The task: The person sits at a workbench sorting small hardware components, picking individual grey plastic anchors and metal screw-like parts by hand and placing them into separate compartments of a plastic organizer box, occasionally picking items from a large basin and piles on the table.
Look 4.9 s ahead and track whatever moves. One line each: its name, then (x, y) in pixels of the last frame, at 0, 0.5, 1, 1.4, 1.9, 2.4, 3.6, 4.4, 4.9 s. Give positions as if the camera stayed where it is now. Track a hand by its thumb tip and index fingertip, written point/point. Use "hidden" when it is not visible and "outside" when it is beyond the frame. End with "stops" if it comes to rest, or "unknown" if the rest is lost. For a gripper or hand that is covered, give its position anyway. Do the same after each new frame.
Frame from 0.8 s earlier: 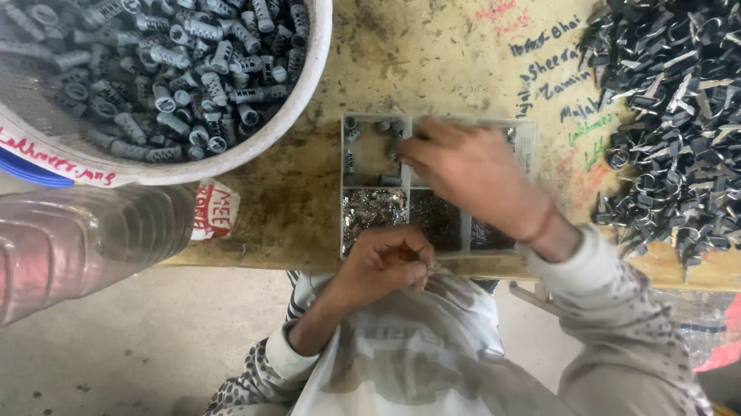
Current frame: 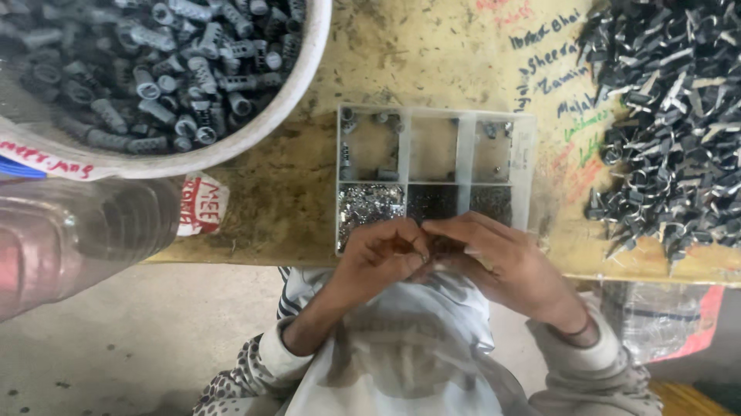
grey lock cylinder with blue end: (412, 213) (429, 258) (426, 262) (420, 260) (418, 263) (415, 247) (434, 257) (421, 272) (416, 250)
left hand: (418, 259)/(421, 255) (415, 268)/(410, 266) (414, 270)/(407, 269) (407, 265)/(403, 263) (413, 277)/(413, 247) (404, 244)/(410, 238) (417, 268)/(425, 257) (414, 276)/(425, 258) (402, 256)/(413, 239)
right hand: (450, 256)/(438, 225) (435, 258)/(430, 240) (445, 255)/(431, 243) (435, 268)/(428, 251) (415, 285)/(423, 251) (466, 169)/(458, 161) (457, 265)/(448, 247) (441, 270)/(443, 244) (587, 190)/(592, 181)

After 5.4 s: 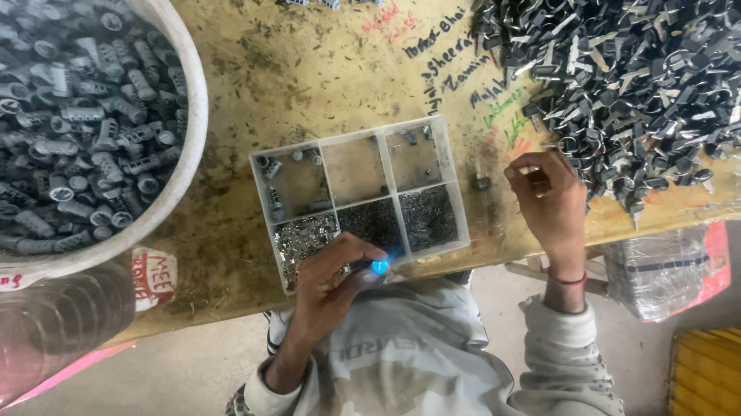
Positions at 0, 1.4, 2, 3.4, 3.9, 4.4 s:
grey lock cylinder with blue end: (379, 267) (393, 273) hidden (469, 174) stops
black-headed key: (483, 181) (413, 269) hidden (491, 202) stops
left hand: (375, 272)/(380, 256) (387, 281)/(390, 258) (399, 301)/(404, 286) (340, 256)/(334, 244) (346, 252)/(336, 243) (332, 252)/(329, 239)
right hand: (517, 171)/(522, 166) (440, 267)/(419, 246) (422, 304)/(398, 259) unknown

